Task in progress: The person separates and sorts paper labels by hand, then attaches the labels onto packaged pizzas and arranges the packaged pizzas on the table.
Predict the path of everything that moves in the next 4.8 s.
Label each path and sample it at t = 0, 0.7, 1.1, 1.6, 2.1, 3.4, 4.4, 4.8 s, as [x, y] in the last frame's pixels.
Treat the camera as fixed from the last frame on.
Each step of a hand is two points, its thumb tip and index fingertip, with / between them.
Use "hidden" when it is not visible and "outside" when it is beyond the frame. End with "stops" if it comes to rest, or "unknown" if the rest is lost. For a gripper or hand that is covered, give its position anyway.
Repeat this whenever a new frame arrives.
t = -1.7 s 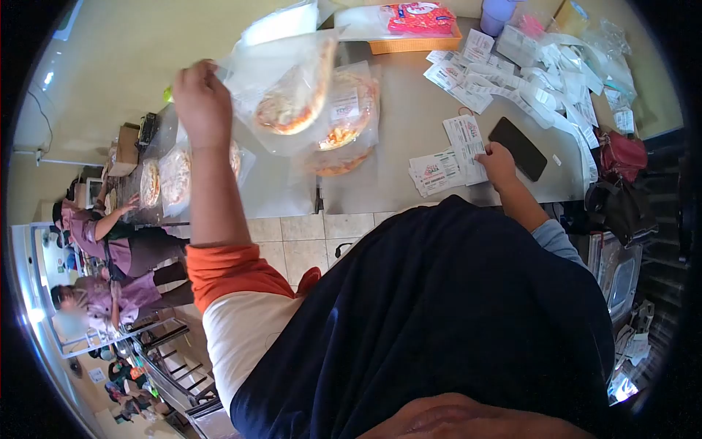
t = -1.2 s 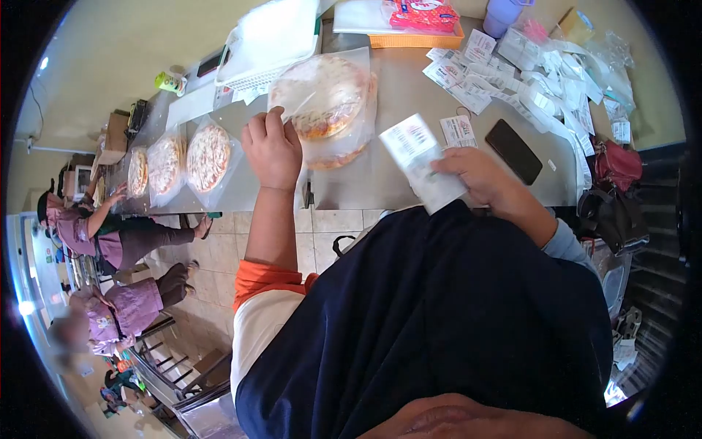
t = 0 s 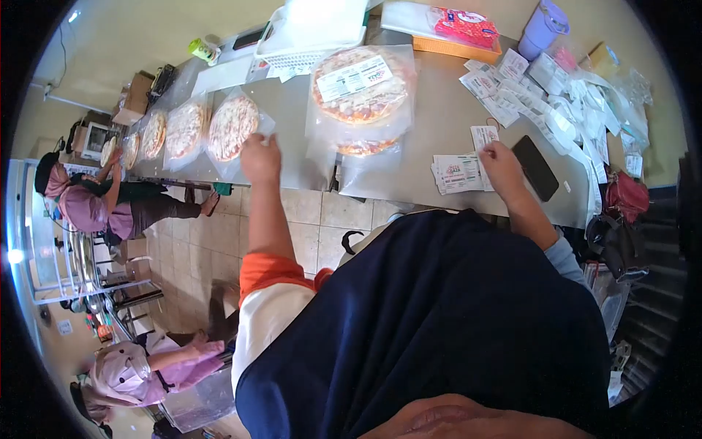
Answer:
pizza in clear plastic bag: [234, 127] [236, 124] [221, 121] [332, 49] [375, 79] [364, 85] stops
printed paper label: [486, 148] [487, 155] [487, 158] [487, 153] [570, 119] [361, 68] stops
left hand: [272, 138]/[262, 138] [245, 147]/[239, 143] [188, 98]/[187, 100] [277, 10]/[282, 5] [354, 84]/[352, 75] [282, 140]/[278, 143] [265, 179]/[261, 182] [296, 167]/[291, 170]
right hand: [479, 153]/[485, 148] [496, 172]/[506, 168] [501, 171]/[504, 166] [499, 161]/[498, 152] [564, 121]/[558, 117] [337, 115]/[333, 109] [410, 173]/[418, 169] [486, 165]/[504, 153]

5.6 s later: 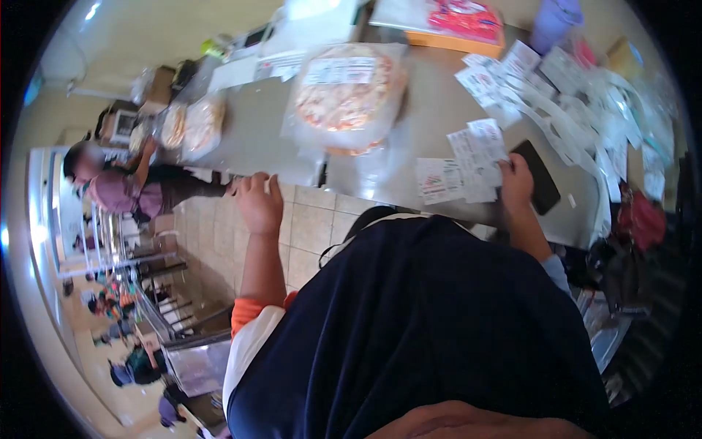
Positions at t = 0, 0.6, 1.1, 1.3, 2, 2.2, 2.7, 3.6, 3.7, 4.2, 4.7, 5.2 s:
pizza in clear plastic bag: [203, 124] [203, 124] [199, 124] [202, 123] [257, 117] [256, 118] [216, 112] [338, 79] [336, 75] [336, 84] stops
pizza in clear plastic bag: hidden hidden hidden hidden hidden hidden [226, 124] [226, 124] [226, 124] [226, 124] [255, 118] [213, 101]
printed paper label: [489, 151] [481, 165] [474, 191] [469, 190] [466, 167] [457, 156] [469, 161] [324, 156] [328, 137] [331, 82] stops
left hand: [273, 178]/[267, 180] [222, 156]/[208, 155] [215, 132]/[212, 133] [221, 128]/[220, 130] [281, 146]/[274, 134] [253, 156]/[247, 143] [169, 75]/[171, 69] [275, 100]/[272, 92] [270, 102]/[268, 96] [267, 123]/[259, 112] [258, 146]/[258, 142] [158, 63]/[163, 60]
right hand: [501, 161]/[509, 156] [489, 179]/[489, 172] [475, 207]/[478, 203] [471, 205]/[473, 201] [466, 182]/[466, 176] [459, 170]/[458, 163] [473, 176]/[470, 168] [324, 153]/[322, 152] [327, 142]/[324, 142] [307, 148]/[309, 151] [468, 174]/[493, 156] [475, 175]/[490, 166]

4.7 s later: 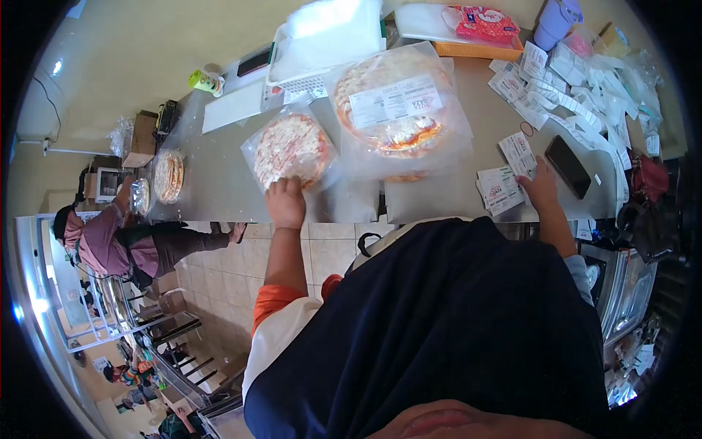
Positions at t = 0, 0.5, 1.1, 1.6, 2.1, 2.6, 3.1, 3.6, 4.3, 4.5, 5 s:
pizza in clear plastic bag: [291, 153] [261, 131] [430, 94] [415, 95] [402, 91] [398, 90] [393, 95] [399, 97] [399, 97] [399, 97] hidden
pizza in clear plastic bag: hidden [292, 159] [292, 159] [292, 159] [292, 159] [292, 159] [292, 159] [292, 155] [263, 110] [372, 79] [430, 105]
printed paper label: [521, 160] [519, 167] [528, 155] [424, 195] [386, 101] [391, 86] [391, 86] [391, 86] [391, 86] [391, 86] hidden
left hand: [297, 186]/[296, 181] [176, 73]/[182, 71] [397, 93]/[396, 93] [378, 113]/[380, 104] [367, 126]/[371, 121] [372, 139]/[377, 130] [375, 158]/[375, 144] [302, 193]/[296, 181] [150, 39]/[154, 35] [269, 23]/[271, 22] [375, 102]/[376, 92]
right hand: [520, 177]/[537, 156] [526, 177]/[536, 166] [540, 162]/[543, 163] [449, 192]/[444, 192] [392, 130]/[384, 138] [389, 130]/[375, 130] [388, 149]/[397, 112] [516, 171]/[529, 161] [527, 184]/[536, 181] [530, 181]/[534, 180] [543, 179]/[545, 176]

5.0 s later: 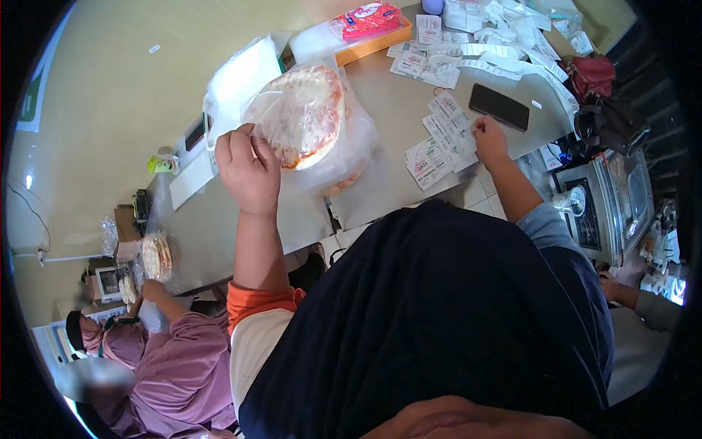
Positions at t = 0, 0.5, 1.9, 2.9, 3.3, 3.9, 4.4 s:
pizza in clear plastic bag: [301, 116] [291, 121] [282, 117] [274, 123] [286, 117] [285, 121] [309, 111]
printed paper label: [454, 124] [362, 183] [287, 101] [287, 101] [287, 101] [289, 101] [305, 99]
left hand: [256, 135]/[252, 128] [254, 138]/[251, 133] [262, 158]/[255, 152] [234, 164]/[243, 171] [261, 169]/[267, 177] [243, 164]/[256, 171] [257, 143]/[285, 141]
right hand: [472, 129]/[474, 126] [390, 185]/[385, 180] [265, 178]/[264, 172] [335, 118]/[346, 127] [361, 110]/[371, 112] [370, 80]/[377, 90] [341, 86]/[334, 96]

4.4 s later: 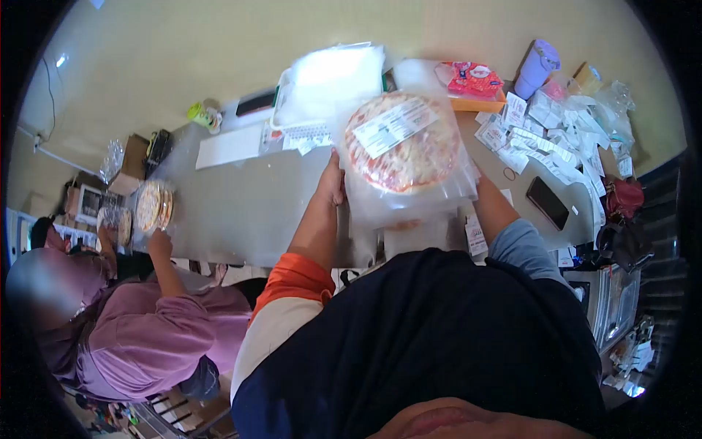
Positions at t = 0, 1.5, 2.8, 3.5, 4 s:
pizza in clear plastic bag: [403, 142] [381, 162] [383, 152] [335, 188] [293, 207]
printed paper label: [395, 126] [354, 148] [361, 133] [318, 178] [286, 197]
left hand: [335, 146]/[357, 156] [297, 172]/[320, 164] [340, 135]/[343, 134] [297, 182]/[309, 178] [265, 207]/[247, 215]
right hand: [445, 134]/[429, 138] [428, 154]/[429, 137] [414, 136]/[426, 122] [361, 179]/[373, 152] [378, 204]/[383, 165]

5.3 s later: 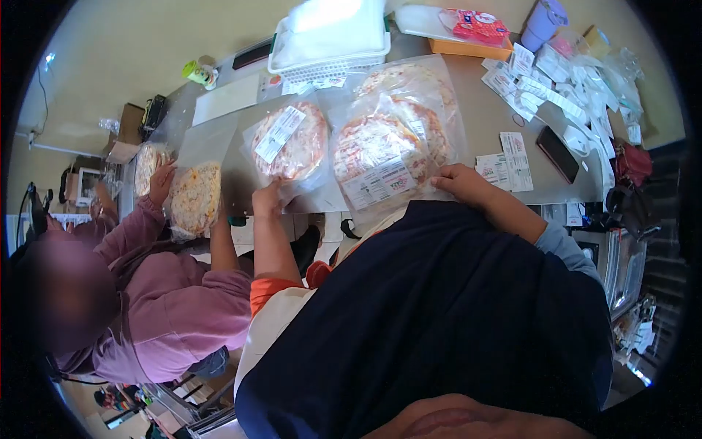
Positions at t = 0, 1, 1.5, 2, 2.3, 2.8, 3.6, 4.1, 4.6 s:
pizza in clear plastic bag: [290, 142] [291, 142] [292, 143] [303, 143] [315, 136] [309, 139] [301, 145] [288, 144] [285, 134]
bunch of bagged pizzas: [381, 159] [356, 148] [559, 123] [645, 312] [630, 349] [624, 351] [638, 360] hidden hidden
left hand: [275, 175]/[278, 183] [278, 180]/[281, 186] [275, 180]/[286, 180] [344, 162]/[341, 146] [375, 144]/[373, 131] [400, 126]/[397, 118] [266, 26]/[261, 27] [273, 189]/[277, 194] [238, 159]/[247, 157]
right hand: [432, 182]/[437, 185] [362, 106]/[371, 111] [651, 80]/[657, 106] unknown

